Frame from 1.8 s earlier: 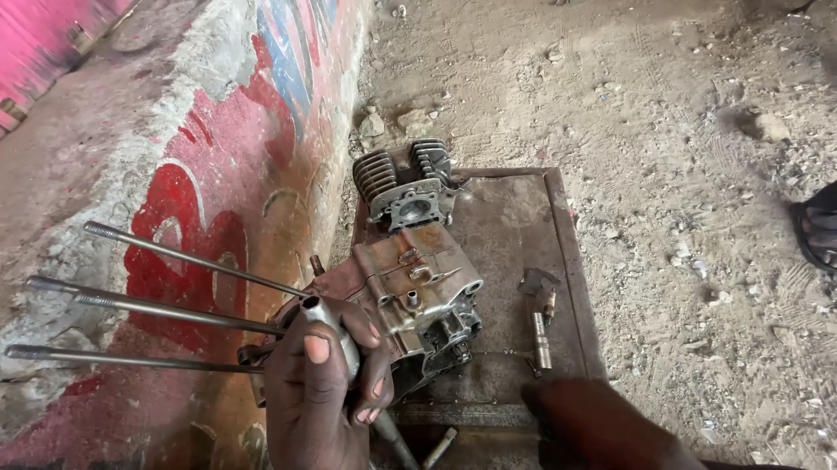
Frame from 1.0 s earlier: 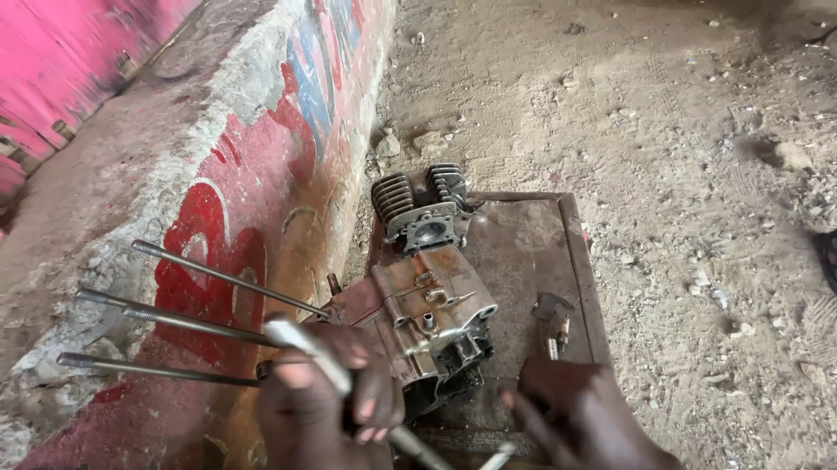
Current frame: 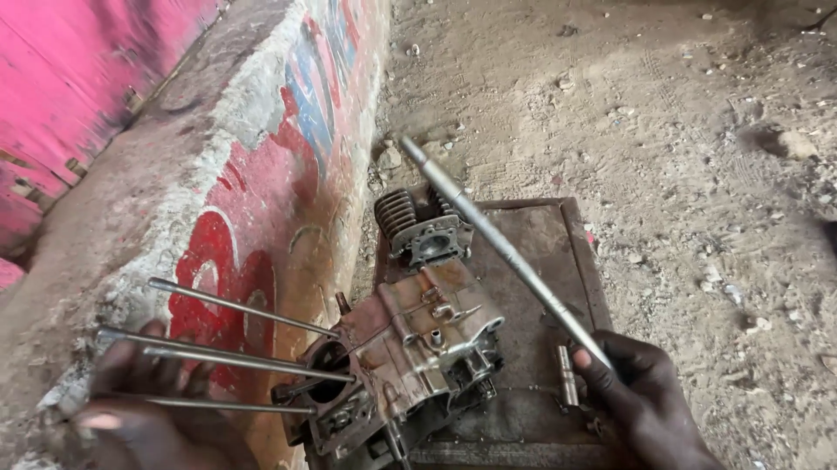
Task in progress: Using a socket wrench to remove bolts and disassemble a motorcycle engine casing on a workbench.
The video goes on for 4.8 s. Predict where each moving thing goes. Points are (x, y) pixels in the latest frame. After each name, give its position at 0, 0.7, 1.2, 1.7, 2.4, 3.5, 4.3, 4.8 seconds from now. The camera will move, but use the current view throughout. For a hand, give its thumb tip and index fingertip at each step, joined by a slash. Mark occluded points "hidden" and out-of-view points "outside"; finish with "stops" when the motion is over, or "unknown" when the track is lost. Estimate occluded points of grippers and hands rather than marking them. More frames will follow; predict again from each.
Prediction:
motorcycle engine crankcase with long studs: (395, 359) (405, 356) (414, 346) (428, 350) (424, 374) (350, 378) stops
L-shaped socket wrench: (526, 272) (513, 298) (526, 281) (533, 273) (517, 283) (585, 281) (612, 288) (631, 292)
left hand: (98, 394)/(142, 348) (265, 355)/(250, 311) (288, 307)/(277, 294) (325, 358)/(307, 354) outside/(334, 425) (149, 385)/(130, 385) (166, 394)/(207, 364) (166, 406)/(216, 368)
right hand: (572, 358)/(583, 390) (555, 356)/(571, 381) (574, 351)/(566, 353) (578, 340)/(584, 364) (568, 347)/(558, 355) (668, 324)/(658, 308) unknown

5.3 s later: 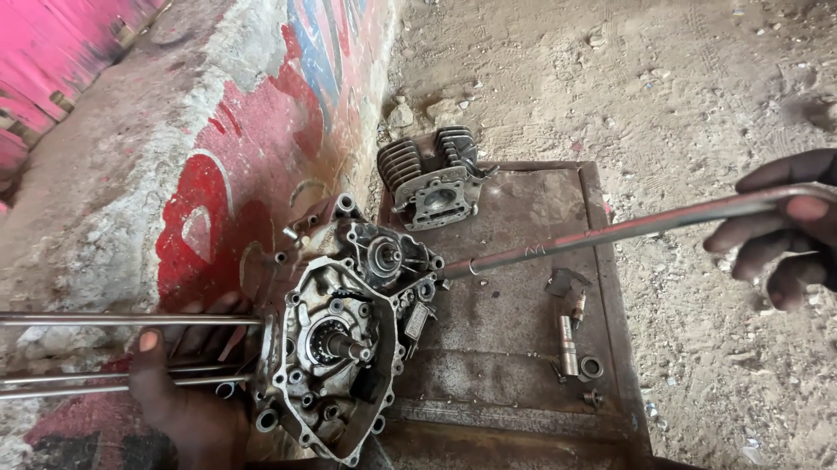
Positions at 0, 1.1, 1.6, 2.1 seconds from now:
L-shaped socket wrench: (634, 230) (643, 279) (631, 282) (638, 254)
right hand: (787, 201)/(739, 192) (818, 204)/(788, 211) (764, 174)/(750, 182) outside/(804, 188)

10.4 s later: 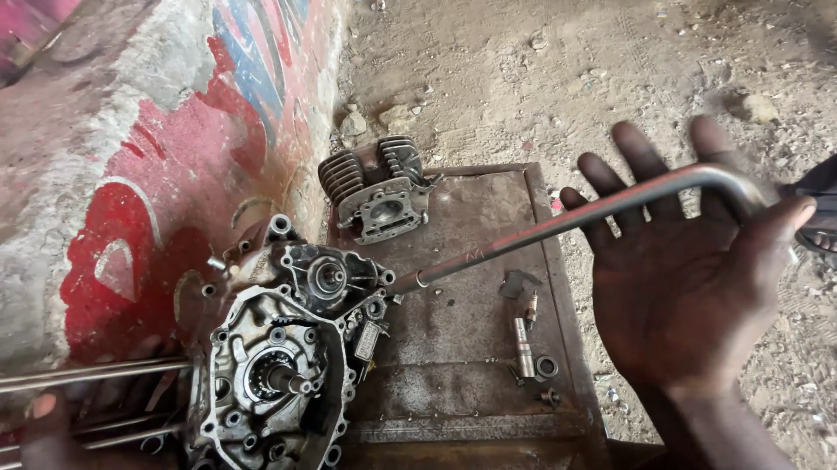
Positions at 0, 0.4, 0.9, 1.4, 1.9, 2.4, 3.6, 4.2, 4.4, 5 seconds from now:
L-shaped socket wrench: (582, 217) (594, 279) (598, 256) (571, 231) (597, 281) (582, 227) (582, 267) (582, 253) (590, 265) (581, 244)
left hand: (46, 390)/(85, 361) (43, 405)/(108, 360) (97, 416)/(41, 423) (247, 351)/(129, 293) (309, 318)/(248, 251) (310, 315)/(244, 249) (311, 322)/(250, 254) stops
right hand: (801, 199)/(679, 142) (785, 191)/(710, 183) (797, 239)/(757, 181) (779, 170)/(658, 171) (754, 189)/(728, 167) (808, 206)/(720, 125) (707, 180)/(677, 182) (709, 184)/(678, 218) (684, 185)/(677, 208) (729, 203)/(664, 213)

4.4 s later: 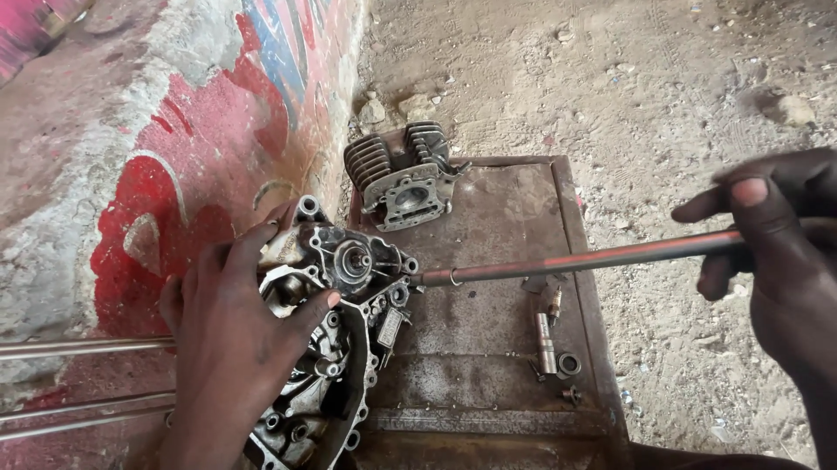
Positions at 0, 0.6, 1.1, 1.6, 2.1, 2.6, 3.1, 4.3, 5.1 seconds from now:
L-shaped socket wrench: (628, 255) (622, 230) (622, 250) (624, 262) (623, 274) (623, 274) (713, 278) (507, 327) (509, 316)
left hand: (335, 299)/(276, 226) (338, 297)/(275, 231) (337, 296)/(274, 224) (381, 287)/(348, 246) (413, 289)/(411, 293) (437, 293)/(424, 263) (524, 270)/(521, 267) (120, 413)/(136, 432) (60, 377)/(104, 334)
right hand: (740, 172)/(729, 197) (795, 190)/(718, 199) (761, 190)/(736, 203) (770, 183)/(727, 204) (709, 194)/(697, 187) (713, 192)/(697, 204) outside/(829, 183) (508, 311)/(479, 330) (503, 301)/(494, 343)

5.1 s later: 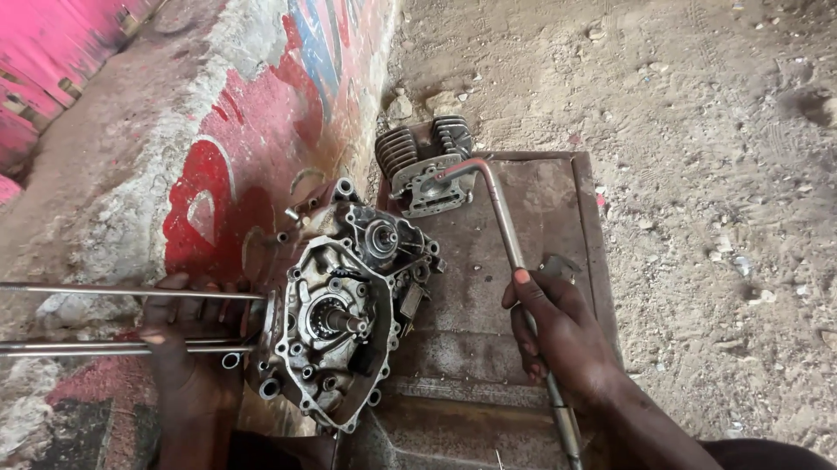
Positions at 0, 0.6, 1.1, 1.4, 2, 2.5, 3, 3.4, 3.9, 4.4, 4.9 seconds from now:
motorcycle engine crankcase with long studs: (343, 307) (353, 285) (344, 270) (336, 271) (330, 272) (330, 271) (348, 284) (373, 286) (353, 283) stops
L-shaped socket wrench: (523, 287) (511, 275) (518, 282) (532, 292) (516, 317) (513, 323) (601, 237) (613, 246) (610, 245) (608, 242) (615, 238)
left hand: (152, 310)/(179, 283) (210, 239)/(199, 243) (200, 216)/(192, 233) (184, 220)/(188, 231) (177, 225)/(188, 233) (178, 226)/(192, 226) (209, 230)/(198, 229) (300, 273)/(243, 186) (203, 262)/(145, 263) (225, 270)/(160, 261) (226, 259)/(164, 248)
right hand: (519, 273)/(508, 310) (512, 266)/(498, 309) (523, 276)/(506, 319) (533, 307)/(527, 346) (514, 327)/(523, 367) (513, 327)/(519, 362) (604, 237)/(582, 283) (621, 226)/(593, 270) (615, 225)/(589, 265) (613, 220)/(588, 261) (619, 219)/(597, 258)

